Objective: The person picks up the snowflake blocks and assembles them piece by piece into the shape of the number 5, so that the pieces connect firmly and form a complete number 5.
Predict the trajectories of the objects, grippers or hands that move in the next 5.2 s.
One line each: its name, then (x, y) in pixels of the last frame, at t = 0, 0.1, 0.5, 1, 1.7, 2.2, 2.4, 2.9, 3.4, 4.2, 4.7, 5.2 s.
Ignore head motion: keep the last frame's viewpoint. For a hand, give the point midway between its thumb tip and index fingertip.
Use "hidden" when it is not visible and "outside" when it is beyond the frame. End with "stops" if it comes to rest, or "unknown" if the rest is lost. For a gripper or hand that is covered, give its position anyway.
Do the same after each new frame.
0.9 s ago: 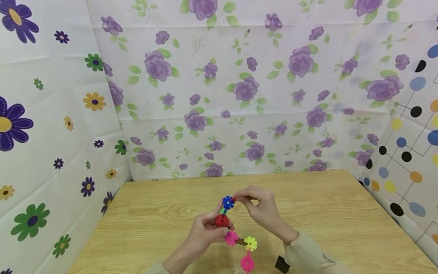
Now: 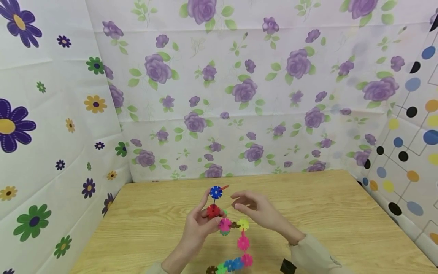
multicolored snowflake block assembly: (225, 225) (224, 222) (224, 218) (227, 219) (223, 219) (219, 221) (217, 222) (217, 222) (218, 223) (219, 225) stops
red snowflake block: (224, 187) (222, 185) (219, 182) (216, 186) (215, 185) (211, 186) (210, 185) (210, 185) (210, 186) (212, 188) (213, 187) (216, 190)
teal green snowflake block: (224, 232) (224, 232) (224, 232) (224, 232) (224, 232) (224, 232) (224, 232) (224, 232) (224, 229) (229, 214) (233, 205) (230, 186)
left hand: (213, 200) (211, 197) (209, 196) (207, 192) (209, 189) (205, 189) (204, 189) (204, 190) (205, 191) (206, 192) (206, 193) (209, 194)
right hand: (230, 199) (229, 205) (227, 216) (229, 217) (226, 215) (226, 209) (227, 205) (229, 220) (219, 227) (224, 226) (229, 202) (227, 181)

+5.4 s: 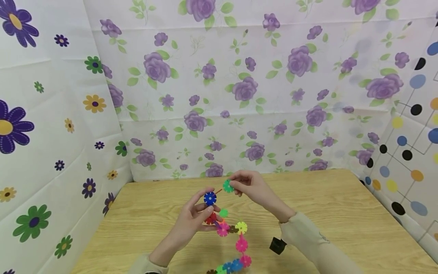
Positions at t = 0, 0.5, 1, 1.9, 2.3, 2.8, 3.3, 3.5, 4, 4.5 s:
multicolored snowflake block assembly: (223, 229) (225, 230) (225, 229) (228, 233) (228, 232) (221, 232) (219, 238) (219, 234) (217, 232) (216, 230)
light green snowflake block: (223, 213) (223, 213) (223, 213) (223, 213) (223, 213) (223, 213) (223, 213) (223, 213) (226, 207) (230, 205)
right hand: (226, 181) (225, 183) (227, 183) (228, 187) (228, 186) (229, 184) (223, 208) (220, 208) (222, 211) (226, 201)

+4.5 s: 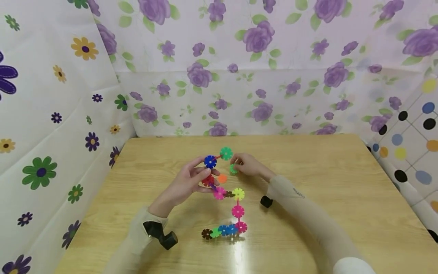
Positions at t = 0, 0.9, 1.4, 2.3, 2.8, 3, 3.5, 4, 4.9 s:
multicolored snowflake block assembly: (220, 193) (221, 196) (222, 198) (224, 200) (225, 203) (224, 203) (224, 202) (226, 203) (228, 203)
red snowflake block: (218, 158) (220, 160) (222, 161) (225, 163) (226, 166) stops
teal green snowflake block: (227, 154) (228, 156) (230, 157) (233, 160) (234, 162) stops
light green snowflake block: (233, 169) (240, 153) (242, 155) (245, 160) (246, 163) (244, 164) stops
left hand: (212, 163) (214, 165) (215, 166) (218, 168) (219, 171) stops
right hand: (230, 164) (237, 150) (236, 153) (239, 157) (240, 159) stops

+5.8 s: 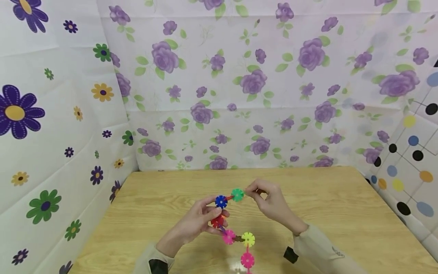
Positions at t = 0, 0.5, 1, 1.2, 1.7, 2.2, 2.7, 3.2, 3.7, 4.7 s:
multicolored snowflake block assembly: (229, 237) (231, 234) (224, 228) (217, 228) (217, 232) (217, 233) (218, 233) (219, 234) (223, 231) (227, 229)
red snowflake block: (229, 198) (231, 195) (220, 190) (213, 190) (213, 195) (215, 196) (216, 196) (216, 197) (220, 194) (223, 193)
teal green snowflake block: (237, 195) (239, 192) (228, 185) (220, 186) (221, 191) (222, 192) (223, 192) (224, 194) (228, 191) (231, 190)
light green snowflake block: (246, 193) (248, 191) (237, 182) (230, 182) (230, 187) (231, 188) (232, 189) (233, 190) (237, 189) (240, 189)
orange snowflake block: (225, 214) (225, 214) (225, 214) (225, 214) (223, 214) (234, 205) (242, 186) (241, 188) (246, 189) (249, 189)
left hand: (223, 201) (224, 198) (214, 195) (207, 195) (207, 200) (209, 201) (210, 201) (210, 201) (214, 198) (217, 197)
right hand: (243, 192) (244, 189) (237, 186) (228, 196) (220, 212) (230, 199) (240, 180) (238, 183) (244, 187) (245, 185)

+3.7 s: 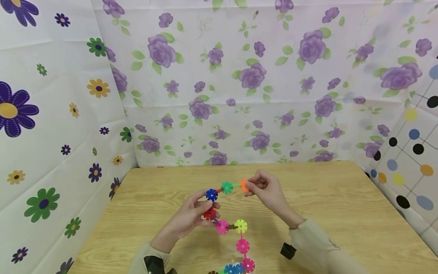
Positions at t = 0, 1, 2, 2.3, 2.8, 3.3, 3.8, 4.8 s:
multicolored snowflake block assembly: (222, 227) (227, 225) (229, 226) (230, 226) (229, 227) (239, 239) (240, 231) (241, 229)
red snowflake block: (219, 190) (222, 190) (224, 191) (225, 191) (225, 192) (228, 202) (220, 207) (224, 206)
teal green snowflake block: (227, 187) (230, 187) (232, 187) (233, 188) (232, 188) (235, 196) (224, 196) (230, 197)
light green snowflake block: (236, 186) (239, 185) (240, 185) (242, 186) (241, 186) (244, 191) (241, 195) (240, 197)
orange snowflake block: (245, 186) (248, 186) (250, 186) (254, 185) (265, 183) (259, 193) (258, 201) (256, 201)
left hand: (213, 195) (217, 194) (219, 195) (220, 196) (219, 198) (228, 193) (230, 191) (227, 196)
right hand: (243, 183) (244, 181) (246, 182) (250, 179) (248, 182) (238, 191) (237, 195) (238, 199)

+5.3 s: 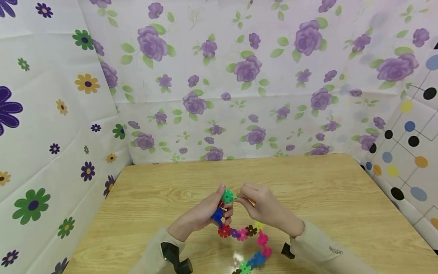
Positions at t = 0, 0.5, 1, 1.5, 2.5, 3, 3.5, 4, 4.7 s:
multicolored snowflake block assembly: (242, 234) (245, 236) (245, 239) (244, 237) (241, 239) (243, 242) (243, 241) (239, 238) (233, 248)
orange snowflake block: (251, 202) (252, 203) (254, 203) (250, 201) (244, 196) (246, 197) (244, 195) (241, 194) (249, 190)
left hand: (223, 196) (223, 197) (224, 199) (223, 197) (220, 201) (223, 202) (223, 200) (225, 202) (241, 200)
right hand: (235, 199) (235, 201) (236, 202) (245, 180) (240, 192) (240, 194) (239, 191) (240, 190) (226, 194)

